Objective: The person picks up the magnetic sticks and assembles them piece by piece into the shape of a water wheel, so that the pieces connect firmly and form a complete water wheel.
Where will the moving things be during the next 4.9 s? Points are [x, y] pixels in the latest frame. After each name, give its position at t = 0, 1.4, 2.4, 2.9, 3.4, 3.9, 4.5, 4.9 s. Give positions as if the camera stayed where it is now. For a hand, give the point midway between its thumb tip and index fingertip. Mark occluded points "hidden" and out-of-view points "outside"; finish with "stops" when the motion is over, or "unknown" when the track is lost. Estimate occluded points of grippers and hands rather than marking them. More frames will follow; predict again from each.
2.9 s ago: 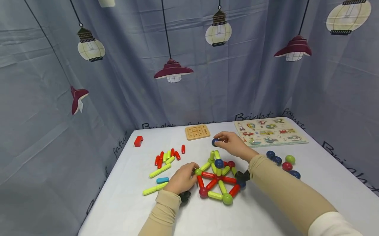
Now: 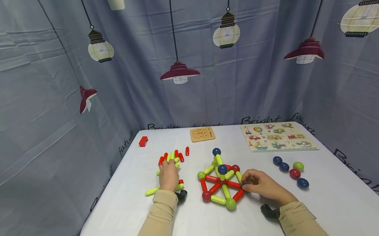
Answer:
dark blue magnetic ball: [217, 152] [217, 152] [217, 152] [217, 152] [216, 150] [228, 151] [231, 154] [232, 155]
lime green magnetic stick: hidden [201, 169] hidden hidden [201, 168] [207, 164] [210, 161] [210, 161]
left hand: [180, 167] [184, 164] [210, 164] [216, 167] [207, 174] stops
right hand: [246, 185] [246, 184] [246, 183] [246, 184] [243, 168] [247, 174] unknown

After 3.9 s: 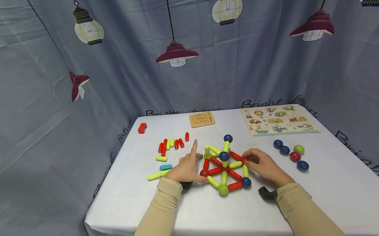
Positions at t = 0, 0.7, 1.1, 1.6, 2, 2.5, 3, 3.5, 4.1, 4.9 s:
dark blue magnetic ball: [285, 150] [285, 150] [281, 153] [235, 133] [209, 138] stops
red magnetic stick: [181, 143] [181, 143] [181, 143] [181, 143] [181, 143] [181, 143] [181, 143] [181, 143] [181, 145] [187, 153]
left hand: [207, 160] [208, 159] [208, 160] [216, 163] unknown

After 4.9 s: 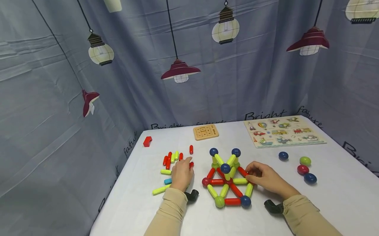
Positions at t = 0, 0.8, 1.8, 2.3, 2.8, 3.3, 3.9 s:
red magnetic stick: [191, 165] [205, 172] [209, 169] stops
light blue magnetic stick: [168, 181] [168, 181] hidden hidden [178, 166] [215, 166] [216, 165]
left hand: [196, 163] [213, 174] unknown

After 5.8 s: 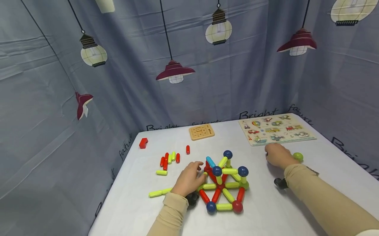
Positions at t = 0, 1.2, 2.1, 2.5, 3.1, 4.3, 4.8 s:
magnetic stick wheel structure: [221, 185] [221, 185] [221, 185] [221, 185] [221, 185] [226, 178] [227, 179]
dark blue magnetic ball: [243, 171] hidden hidden hidden hidden [246, 159] [247, 160]
dark blue magnetic ball: [228, 155] hidden hidden hidden hidden [227, 147] [228, 148]
dark blue magnetic ball: hidden [204, 163] [207, 152] stops
lime green magnetic stick: [228, 163] hidden hidden hidden hidden [227, 155] [229, 157]
left hand: [209, 171] [214, 174] [211, 165] [213, 162] [214, 165] [206, 166] [183, 163]

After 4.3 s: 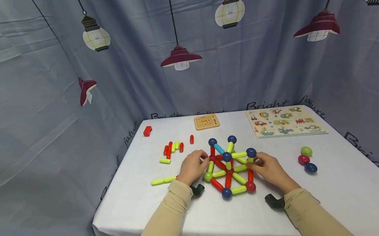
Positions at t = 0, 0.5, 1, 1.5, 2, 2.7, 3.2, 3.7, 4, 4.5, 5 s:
dark blue magnetic ball: [213, 142] [213, 143] [213, 143] [213, 143] [213, 143] [213, 143] [219, 137] stops
red magnetic stick: [213, 151] [213, 152] [213, 152] [213, 152] [213, 152] [213, 152] [219, 146] stops
red magnetic stick: [169, 154] hidden hidden hidden [188, 151] [210, 169] [208, 161] stops
lime green magnetic stick: [165, 161] [165, 161] [165, 161] [165, 161] [165, 161] [165, 161] [165, 161] [172, 160] [176, 160] [214, 151] [218, 153]
left hand: [209, 157] [186, 154] [185, 155] [184, 155] [195, 147] [217, 167] [216, 162] unknown

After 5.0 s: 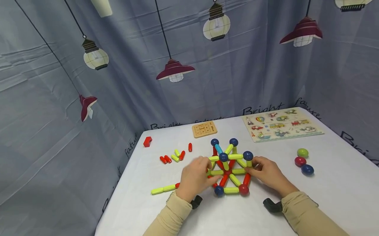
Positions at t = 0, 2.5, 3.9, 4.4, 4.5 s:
dark blue magnetic ball: [248, 156] [199, 163] stops
dark blue magnetic ball: [233, 142] [212, 180] stops
dark blue magnetic ball: [214, 142] [237, 180] stops
dark blue magnetic ball: [307, 170] [286, 162] [243, 153] stops
lime green magnetic stick: [235, 150] [214, 189] stops
lime green magnetic stick: [229, 149] [217, 170] stops
red magnetic stick: [215, 151] [238, 188] stops
light blue magnetic stick: [219, 149] [229, 170] stops
red magnetic stick: [205, 167] [205, 167] [205, 167] [242, 163] [242, 162]
lime green magnetic stick: [214, 159] [236, 160] [233, 157] stops
left hand: [220, 175] [206, 175] stops
right hand: [251, 169] [288, 159] [248, 151] [244, 155] [245, 155]

